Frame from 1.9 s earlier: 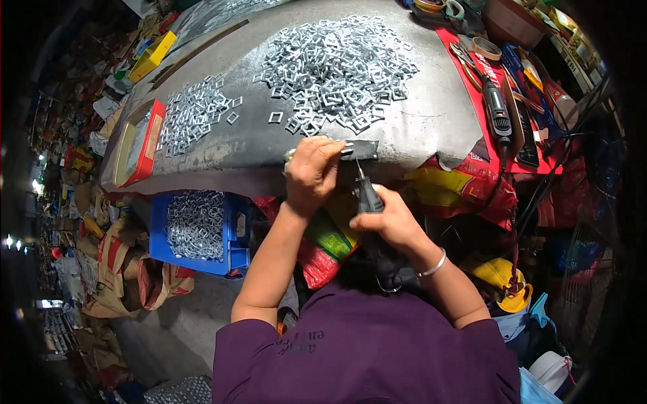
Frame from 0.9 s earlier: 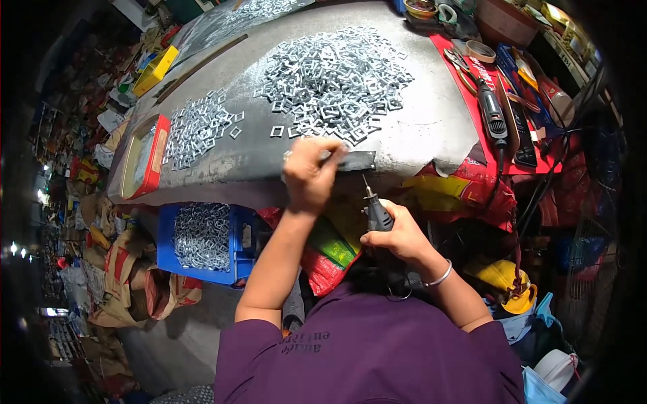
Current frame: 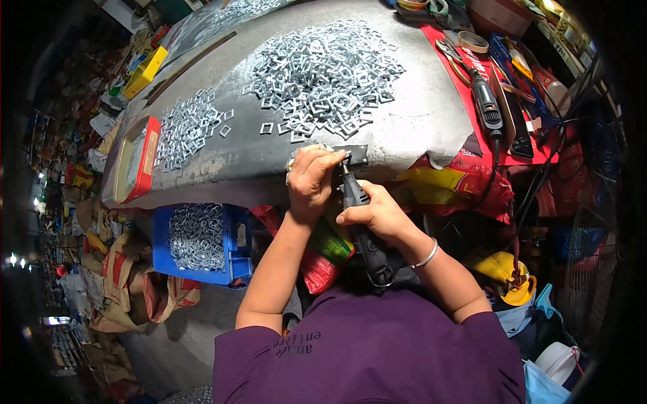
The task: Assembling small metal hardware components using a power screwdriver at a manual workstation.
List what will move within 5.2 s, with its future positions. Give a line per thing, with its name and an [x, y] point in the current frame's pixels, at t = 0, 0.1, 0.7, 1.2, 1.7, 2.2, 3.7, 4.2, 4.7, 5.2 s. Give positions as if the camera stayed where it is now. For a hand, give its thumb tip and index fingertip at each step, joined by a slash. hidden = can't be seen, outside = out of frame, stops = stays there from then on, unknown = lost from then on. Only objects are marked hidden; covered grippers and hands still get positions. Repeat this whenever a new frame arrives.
square metal buckle: [266, 128] [266, 128] [267, 123] [344, 156] [344, 157] hidden hidden hidden hidden hidden
square metal buckle: [298, 137] [298, 137] [298, 137] [298, 137] [298, 137] [298, 137] [345, 155] hidden hidden hidden
square metal buckle: hidden hidden hidden hidden hidden hidden hidden [295, 115] [347, 156] [344, 156]
left hand: [334, 163]/[343, 155] [333, 163]/[341, 156] [271, 125]/[263, 126] [335, 164]/[342, 154] [333, 169]/[342, 155] [273, 136]/[271, 129] [335, 166]/[343, 154] [294, 115]/[290, 114] [337, 164]/[344, 155] [336, 167]/[345, 155]
right hand: [344, 220]/[344, 201] [344, 219]/[345, 202] [353, 244]/[353, 223] [351, 223]/[351, 204] [342, 220]/[343, 202] [356, 236]/[358, 217] [346, 221]/[346, 203] [354, 245]/[354, 226] [354, 224]/[355, 206] [344, 221]/[345, 203]

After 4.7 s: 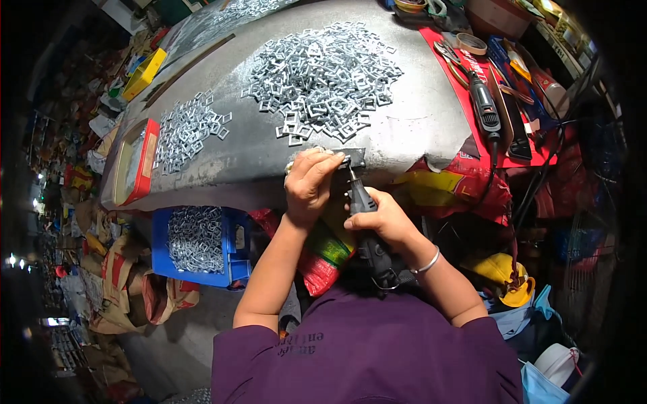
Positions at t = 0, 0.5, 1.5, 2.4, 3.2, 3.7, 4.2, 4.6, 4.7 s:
square metal buckle: hidden hidden [335, 145] [343, 158] hidden hidden hidden hidden hidden
square metal buckle: hidden hidden hidden hidden [324, 141] [345, 157] [345, 158] hidden hidden
left hand: [335, 168]/[342, 158] [334, 170]/[342, 158] [327, 146]/[329, 138] [333, 168]/[342, 156] [322, 146]/[323, 140] [334, 169]/[341, 156] [334, 169]/[342, 157] [257, 136]/[253, 128] [246, 130]/[240, 125]
right hand: [352, 227]/[353, 208] [342, 224]/[342, 206] [360, 240]/[359, 220] [340, 223]/[339, 203] [356, 240]/[353, 218] [352, 221]/[351, 204] [343, 222]/[343, 205] [357, 244]/[357, 222] [357, 244]/[357, 222]

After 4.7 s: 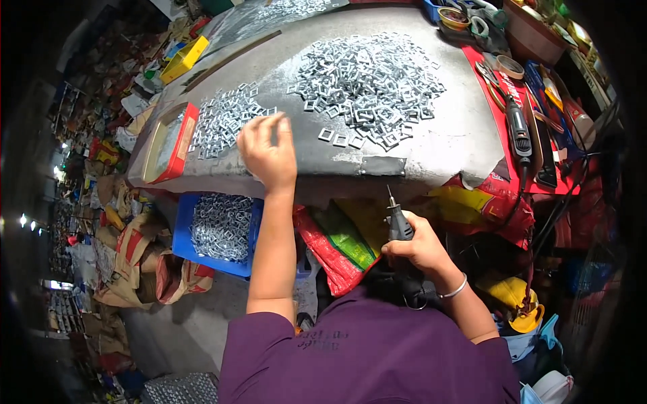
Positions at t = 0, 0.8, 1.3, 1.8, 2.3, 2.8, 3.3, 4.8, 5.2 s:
black rotary power tool: [403, 248] [398, 237] [391, 238] [403, 247] [407, 245] [400, 240] [401, 238] stops
square metal buckle: [327, 134] [381, 166] [382, 166] hidden hidden hidden hidden hidden hidden
square metal buckle: [341, 140] [341, 140] [341, 140] [341, 140] [346, 140] [381, 168] [384, 167] hidden hidden
square metal buckle: hidden hidden hidden hidden hidden [371, 149] [371, 149] [382, 166] [383, 165]
left hand: [293, 126]/[287, 120] [372, 173]/[378, 163] [373, 173]/[382, 165] [308, 131]/[308, 123] [351, 137]/[344, 134] [375, 171]/[379, 161] stops
right hand: [386, 250]/[389, 229] [381, 230]/[383, 214] [378, 228]/[380, 211] [386, 245]/[389, 228] [388, 247]/[390, 227] [384, 239]/[385, 221] [381, 230]/[381, 211] stops

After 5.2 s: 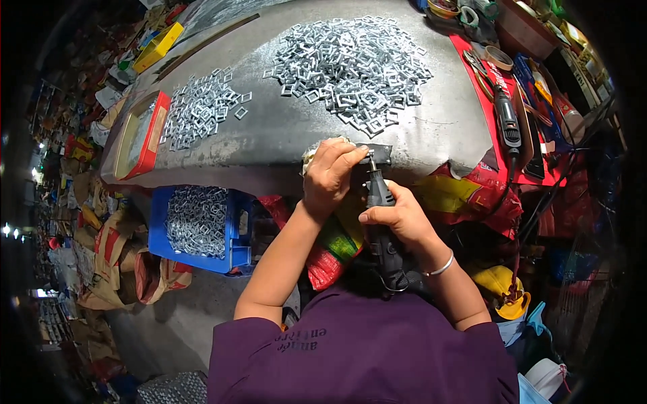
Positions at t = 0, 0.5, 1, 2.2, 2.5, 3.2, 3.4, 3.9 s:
black rotary power tool: [383, 226] [387, 237] [387, 240] [383, 226] [374, 226] [378, 245] [385, 243] [378, 224]
square metal buckle: [367, 153] [332, 137] hidden hidden hidden hidden hidden hidden
square metal buckle: hidden hidden [328, 97] [369, 151] [370, 151] hidden hidden hidden
square metal buckle: hidden hidden hidden hidden hidden [284, 105] [331, 106] [364, 152]
left hand: [356, 160]/[365, 151] [323, 143]/[330, 133] [319, 102]/[324, 90] [360, 163]/[367, 146] [361, 163]/[369, 147] [277, 107]/[276, 99] [326, 114]/[327, 103] [353, 160]/[362, 152]
right hand: [364, 220]/[364, 200] [369, 234]/[370, 213] [374, 220]/[374, 216] [382, 165]/[367, 189] [373, 165]/[360, 187] [374, 192]/[366, 212] [381, 192]/[371, 210] [374, 171]/[363, 192]

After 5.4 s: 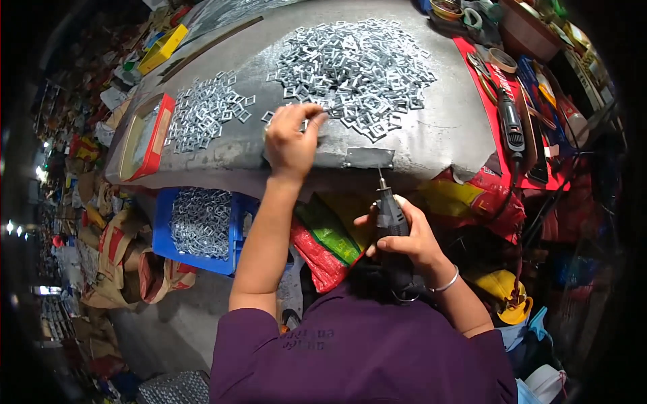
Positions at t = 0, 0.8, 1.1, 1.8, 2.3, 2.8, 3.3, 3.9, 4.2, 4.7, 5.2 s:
black rotary power tool: [394, 240] [389, 232] [376, 230] [389, 242] [384, 229] [380, 231] [390, 246] [388, 238] [389, 233] [378, 232] [386, 250]
square metal buckle: [325, 111] [369, 156] [368, 155] hidden hidden hidden hidden hidden hidden hidden hidden
square metal buckle: hidden [289, 115] [289, 115] [299, 111] [369, 154] [370, 155] hidden hidden hidden hidden hidden
square metal buckle: [302, 127] [302, 127] [302, 127] [302, 127] [302, 127] [302, 127] [302, 127] [369, 158] [372, 160] [368, 159] hidden
left hand: [320, 121]/[318, 116] [357, 166]/[369, 154] [357, 167]/[366, 154] [302, 117]/[297, 109] [359, 162]/[368, 152] [358, 163]/[368, 153] [270, 124]/[267, 111] [360, 163]/[368, 155] [359, 169]/[369, 158] [359, 167]/[369, 157] [264, 114]/[253, 112]
right hand: [380, 244]/[376, 212] [367, 224]/[368, 197] [359, 224]/[360, 198] [372, 246]/[371, 220] [366, 222]/[369, 203] [363, 223]/[363, 199] [373, 244]/[373, 221] [372, 237]/[372, 214] [370, 226]/[370, 201] [361, 227]/[361, 200] [373, 253]/[372, 226]

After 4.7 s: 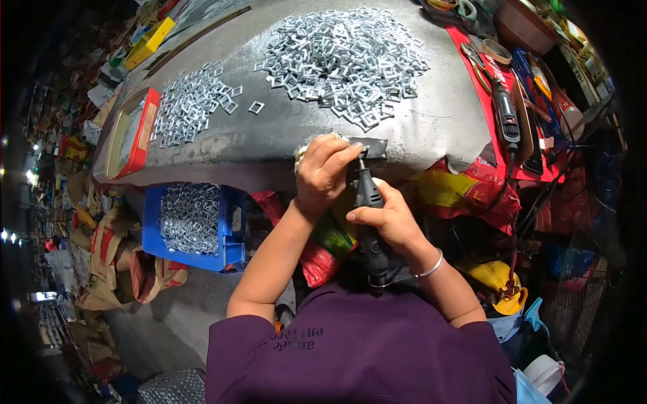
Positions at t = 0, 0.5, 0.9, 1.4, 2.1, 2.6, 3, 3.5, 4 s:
black rotary power tool: [372, 224] [380, 242] [390, 238] [375, 225] [378, 234] [377, 244] [380, 227] stops
square metal buckle: [256, 107] [258, 105] [359, 145] [357, 149] [343, 144] hidden hidden hidden hidden
square metal buckle: hidden hidden hidden hidden hidden [318, 104] [360, 147] [366, 150] [361, 145]
left hand: [352, 158]/[362, 147] [253, 105]/[242, 102] [345, 138]/[349, 130] [346, 156]/[357, 146] [321, 146]/[329, 133] [317, 106]/[316, 100] [354, 155]/[361, 146] [350, 158]/[361, 148] [341, 149]/[348, 140]
right hand: [355, 219]/[354, 191] [367, 245]/[365, 218] [374, 237]/[374, 209] [357, 220]/[356, 193] [361, 231]/[361, 205] [362, 248]/[362, 222] [363, 228]/[362, 202] [362, 220]/[360, 191] [360, 222]/[360, 196]

